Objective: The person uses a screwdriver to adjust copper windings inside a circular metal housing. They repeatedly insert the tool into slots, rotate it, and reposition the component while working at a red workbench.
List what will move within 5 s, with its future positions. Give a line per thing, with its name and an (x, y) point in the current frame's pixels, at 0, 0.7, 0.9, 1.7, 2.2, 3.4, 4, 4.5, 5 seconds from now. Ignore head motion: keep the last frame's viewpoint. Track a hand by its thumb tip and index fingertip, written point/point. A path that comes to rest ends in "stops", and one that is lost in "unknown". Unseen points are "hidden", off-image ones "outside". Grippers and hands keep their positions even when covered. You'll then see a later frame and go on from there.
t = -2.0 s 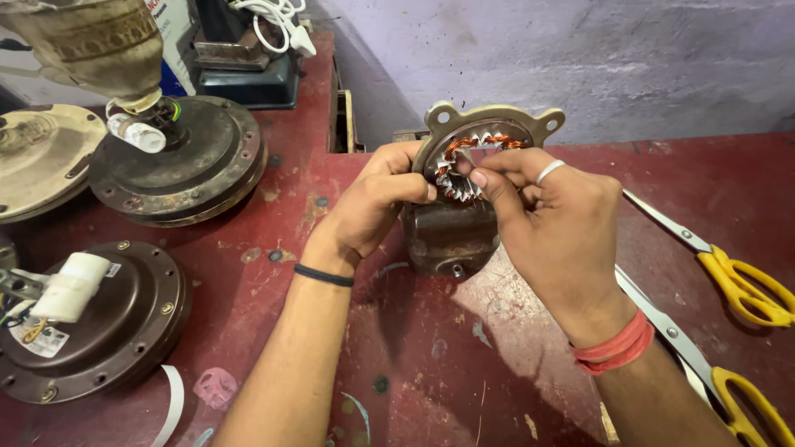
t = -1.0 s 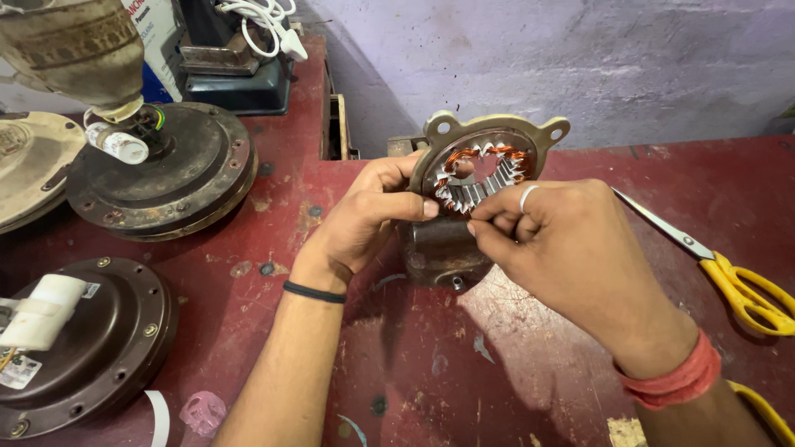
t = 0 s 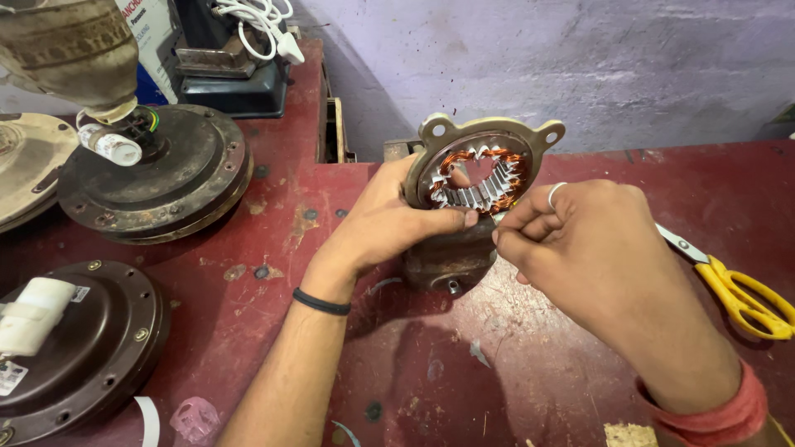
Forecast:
left hand: (471, 223)/(464, 190) (459, 215)/(460, 186) (458, 214)/(459, 187) (460, 219)/(472, 167) (460, 212)/(471, 168) (460, 214)/(465, 166) (462, 215)/(474, 161) (462, 213)/(462, 178) (451, 212)/(461, 179)
right hand: (507, 241)/(511, 236) (524, 263)/(530, 261) (527, 262)/(543, 269) (481, 211)/(489, 155) (482, 214)/(496, 142) (484, 217)/(498, 138) (485, 211)/(503, 140) (482, 211)/(499, 139) (482, 210)/(496, 144)

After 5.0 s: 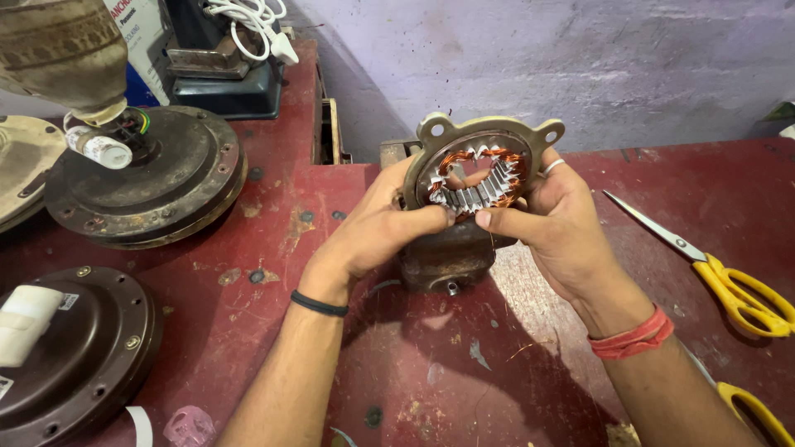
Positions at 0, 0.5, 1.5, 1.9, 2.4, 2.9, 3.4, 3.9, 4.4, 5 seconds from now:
left hand: (450, 217)/(460, 182) (451, 221)/(465, 167) (447, 222)/(471, 149) (450, 224)/(468, 157) (453, 224)/(468, 156) (454, 224)/(468, 155) (466, 218)/(466, 171) (465, 224)/(466, 182) (463, 225)/(466, 183) (480, 233)/(464, 187)
right hand: (482, 214)/(496, 148) (482, 215)/(496, 146) (461, 209)/(492, 144) (466, 207)/(495, 146) (465, 202)/(498, 151) (479, 214)/(506, 136) (479, 217)/(492, 145) (498, 273)/(517, 284) (512, 328)/(520, 329) (493, 277)/(479, 269)

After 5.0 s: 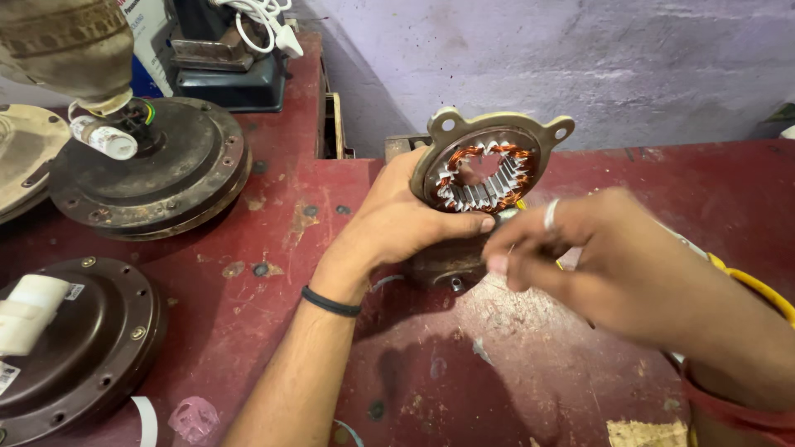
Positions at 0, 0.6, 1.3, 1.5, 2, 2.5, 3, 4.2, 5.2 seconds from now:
left hand: (491, 226)/(475, 180) (462, 201)/(478, 166) (483, 205)/(480, 178) (480, 194)/(480, 170) (471, 190)/(479, 183) (443, 166)/(485, 165) (440, 171)/(478, 166) (479, 213)/(485, 178) (475, 209)/(490, 177)
right hand: (504, 270)/(490, 261) (502, 181)/(510, 174) (491, 185)/(503, 183) (503, 199)/(511, 184) (509, 215)/(500, 190) (471, 224)/(473, 205) (487, 219)/(492, 214) (486, 241)/(504, 241) (509, 214)/(512, 220)

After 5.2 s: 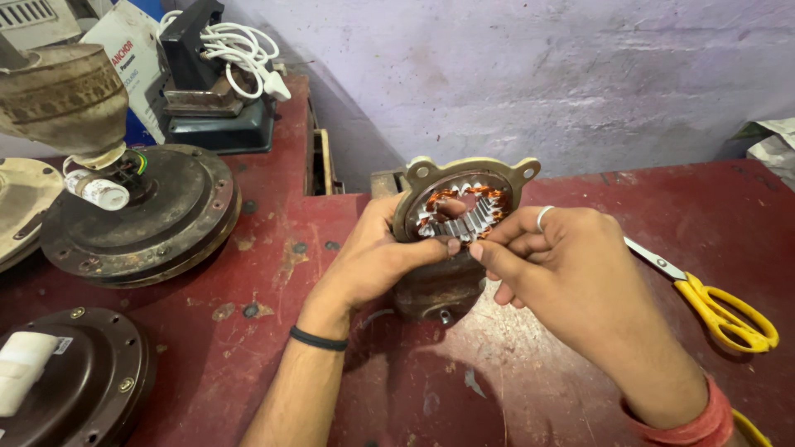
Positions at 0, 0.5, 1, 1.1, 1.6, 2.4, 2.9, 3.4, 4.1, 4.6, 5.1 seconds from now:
left hand: (451, 247)/(463, 215) (451, 250)/(457, 219) (449, 248)/(449, 221) (448, 246)/(448, 222) (448, 247)/(450, 218) (450, 247)/(457, 209) (454, 248)/(463, 204) (450, 247)/(444, 217) (450, 250)/(453, 204) (446, 251)/(459, 194) (454, 263)/(448, 175)
right hand: (483, 250)/(487, 254) (486, 246)/(496, 255) (502, 271)/(510, 276) (503, 272)/(514, 280) (502, 297)/(512, 304) (466, 247)/(481, 175) (470, 244)/(479, 180) (467, 242)/(477, 178) (466, 242)/(476, 181) (471, 244)/(475, 189) (488, 235)/(482, 182)

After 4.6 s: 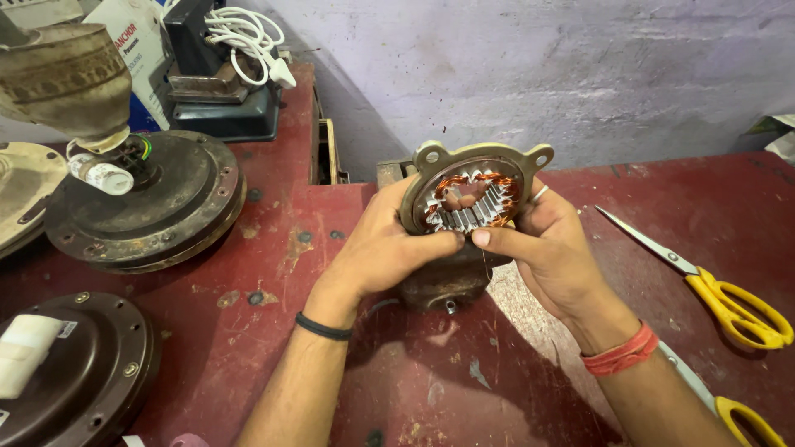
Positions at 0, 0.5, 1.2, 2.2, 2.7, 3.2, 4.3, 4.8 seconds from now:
left hand: (453, 243)/(468, 185) (462, 255)/(457, 166) (469, 240)/(466, 194) (485, 249)/(469, 188) (483, 245)/(473, 189) (482, 248)/(476, 194) (472, 241)/(472, 191) (488, 246)/(475, 189)
right hand: (479, 236)/(484, 181) (496, 227)/(491, 174) (482, 306)/(496, 320) (525, 329)/(514, 329) (502, 354)/(486, 290) (597, 369)/(563, 299) (509, 299)/(522, 290) (514, 302)/(502, 294)

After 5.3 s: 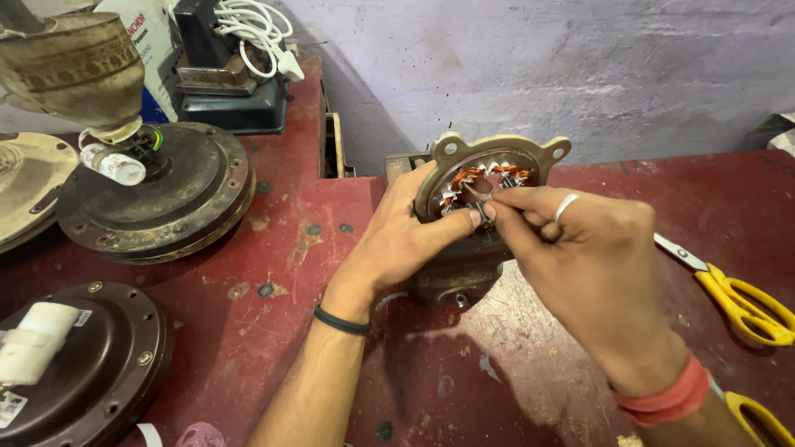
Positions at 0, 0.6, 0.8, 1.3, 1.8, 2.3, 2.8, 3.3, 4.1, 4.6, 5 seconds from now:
left hand: (482, 217)/(489, 179) (474, 222)/(481, 177) (467, 218)/(477, 191) (465, 219)/(478, 186) (462, 220)/(476, 200) (462, 221)/(472, 200) (467, 227)/(472, 197) (464, 227)/(471, 178) (463, 226)/(466, 180) (469, 224)/(474, 174) (469, 231)/(476, 184)
right hand: (499, 209)/(503, 186) (519, 232)/(516, 214) (503, 217)/(504, 199) (494, 210)/(501, 201) (496, 239)/(506, 212) (496, 238)/(501, 226) (493, 234)/(493, 214) (501, 246)/(508, 241) (475, 259)/(484, 229) (483, 265)/(483, 246) (489, 259)/(485, 245)

